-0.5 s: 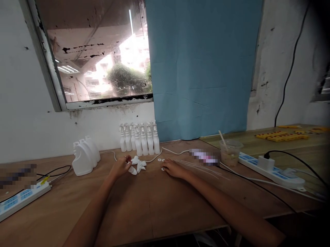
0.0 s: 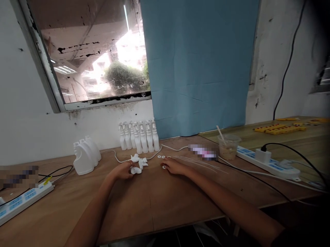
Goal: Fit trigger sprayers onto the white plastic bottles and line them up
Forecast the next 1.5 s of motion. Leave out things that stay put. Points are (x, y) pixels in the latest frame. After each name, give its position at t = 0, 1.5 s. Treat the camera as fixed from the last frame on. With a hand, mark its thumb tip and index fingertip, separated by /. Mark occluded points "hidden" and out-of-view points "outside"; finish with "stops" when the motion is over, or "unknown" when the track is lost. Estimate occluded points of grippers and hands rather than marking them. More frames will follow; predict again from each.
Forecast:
white trigger sprayer head: (136, 170) (152, 173)
left hand: (134, 175)/(137, 171) (155, 171)/(153, 163)
right hand: (166, 167)/(162, 168) (156, 171)/(150, 168)

